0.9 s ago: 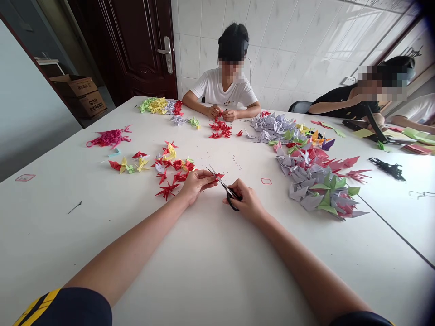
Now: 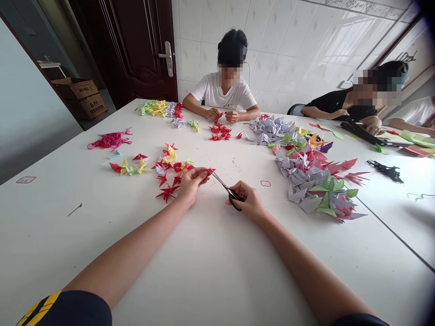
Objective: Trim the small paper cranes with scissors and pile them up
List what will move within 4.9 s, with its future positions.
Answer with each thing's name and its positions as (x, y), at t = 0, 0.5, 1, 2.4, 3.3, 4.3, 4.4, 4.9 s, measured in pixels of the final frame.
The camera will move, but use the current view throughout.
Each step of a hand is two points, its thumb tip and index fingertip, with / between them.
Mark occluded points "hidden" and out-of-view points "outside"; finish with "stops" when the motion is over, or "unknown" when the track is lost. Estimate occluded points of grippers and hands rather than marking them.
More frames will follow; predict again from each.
black-handled scissors: (228, 190) (227, 191) (228, 191) (228, 192) (228, 192) (229, 188) (237, 183) (232, 186)
right hand: (227, 202)/(231, 194) (231, 201)/(231, 195) (231, 201)/(230, 195) (229, 200)/(230, 194) (229, 201)/(229, 195) (234, 197)/(234, 192) (236, 193)/(237, 189) (229, 196)/(235, 189)

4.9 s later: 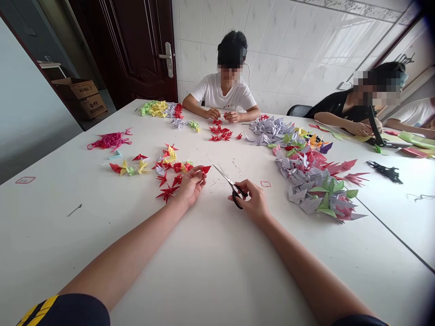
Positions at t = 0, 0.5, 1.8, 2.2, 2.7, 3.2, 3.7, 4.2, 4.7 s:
black-handled scissors: (232, 187) (228, 191) (238, 183) (237, 186) (237, 188) (234, 187) (233, 192) (232, 192) (236, 201)
small red paper crane: (205, 169) (203, 168) (217, 174) (217, 174) (214, 172) (209, 175) (205, 170) (207, 171) (202, 188)
left hand: (206, 175)/(202, 167) (203, 171)/(199, 169) (207, 173)/(204, 172) (208, 176)/(208, 174) (207, 179)/(209, 170) (210, 174)/(209, 174) (206, 172)/(203, 170) (209, 173)/(205, 172) (190, 166)/(193, 168)
right hand: (229, 196)/(235, 189) (231, 200)/(230, 193) (237, 191)/(239, 186) (237, 194)/(239, 190) (237, 193)/(237, 188) (235, 194)/(235, 189) (234, 198)/(234, 195) (233, 198)/(231, 194) (244, 211)/(238, 205)

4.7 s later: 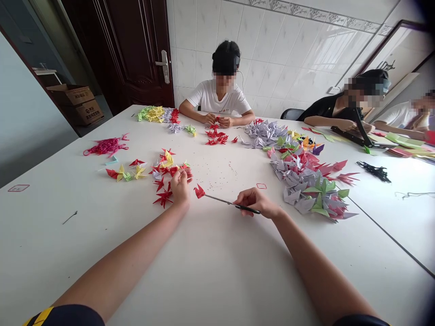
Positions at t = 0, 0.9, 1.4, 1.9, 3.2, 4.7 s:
black-handled scissors: (233, 204) (235, 187) (234, 188) (233, 188) (233, 190) (229, 192)
small red paper crane: (199, 192) (157, 181) stops
small red paper crane: hidden hidden hidden (173, 168) (205, 181) (201, 175)
left hand: (188, 170)/(190, 172) (193, 177)/(195, 170) (185, 179)/(175, 166) (186, 179)/(179, 167) (208, 180)/(207, 181) (204, 177)/(204, 172)
right hand: (241, 213)/(235, 208) (234, 191)/(237, 190) (233, 192)/(236, 191) (233, 193)/(235, 191) (232, 195)/(234, 192) (229, 198)/(229, 193)

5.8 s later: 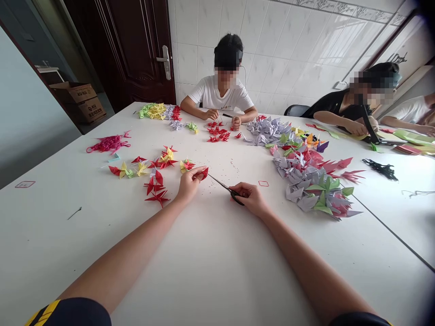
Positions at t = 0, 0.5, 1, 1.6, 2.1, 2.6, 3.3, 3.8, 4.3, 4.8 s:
small red paper crane: (204, 173) (203, 173) (206, 175) (208, 174) (209, 175) (211, 176) (212, 177) (212, 178) (214, 179) (215, 180)
left hand: (203, 174)/(207, 167) (207, 173)/(203, 171) (208, 173)/(205, 174) (208, 175)/(205, 170) (211, 174)/(205, 169) (211, 176)/(207, 171) (212, 177)/(207, 171) (213, 178)/(208, 171) (214, 181)/(210, 171) (215, 181)/(211, 171)
right hand: (232, 197)/(228, 190) (233, 200)/(228, 192) (231, 201)/(232, 196) (231, 201)/(231, 196) (230, 201)/(231, 196) (227, 201)/(230, 196) (227, 201)/(231, 197) stops

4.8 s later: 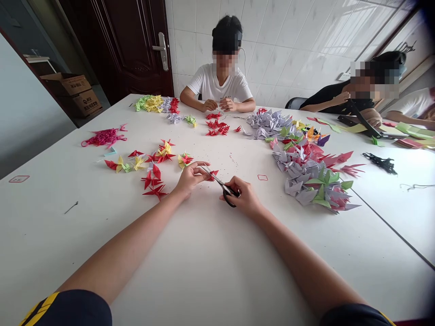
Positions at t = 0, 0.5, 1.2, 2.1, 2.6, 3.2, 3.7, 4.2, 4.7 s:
black-handled scissors: (224, 187) (224, 187) (224, 187) (224, 186) (224, 186) (229, 182) (231, 180) (230, 181) (229, 183)
small red paper crane: (213, 174) (214, 174) (215, 175) (216, 175) (215, 174) (210, 169) (207, 167) (204, 166) (201, 166)
left hand: (213, 175)/(209, 165) (214, 175)/(210, 165) (216, 176)/(212, 166) (216, 178)/(212, 167) (215, 176)/(210, 165) (210, 171)/(208, 168) (208, 170)/(207, 168) (205, 169)/(205, 162) (203, 168)/(204, 165)
right hand: (222, 196)/(229, 191) (222, 196)/(230, 191) (222, 196)/(230, 190) (221, 196)/(230, 190) (221, 196)/(229, 187) (227, 188)/(235, 186) (227, 188)/(235, 183) (234, 190)/(236, 185) (235, 190)/(233, 186)

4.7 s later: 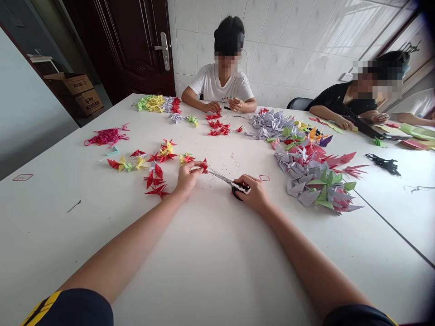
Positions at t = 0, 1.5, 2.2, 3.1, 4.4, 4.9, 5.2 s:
black-handled scissors: (231, 183) (234, 177) (231, 178) (231, 182) (241, 173) (234, 178) (234, 177)
small red paper crane: (203, 166) (201, 165) (202, 164) (204, 165) (186, 162) hidden hidden
left hand: (206, 168)/(206, 165) (202, 169)/(205, 162) (206, 167)/(205, 161) (208, 167)/(206, 164) (186, 159)/(187, 160) (186, 165)/(185, 159) (190, 169)/(191, 160)
right hand: (237, 190)/(235, 186) (241, 185)/(236, 180) (237, 187)/(236, 179) (235, 189)/(232, 182) (237, 179)/(241, 175) (235, 184)/(237, 179) (235, 185)/(237, 180)

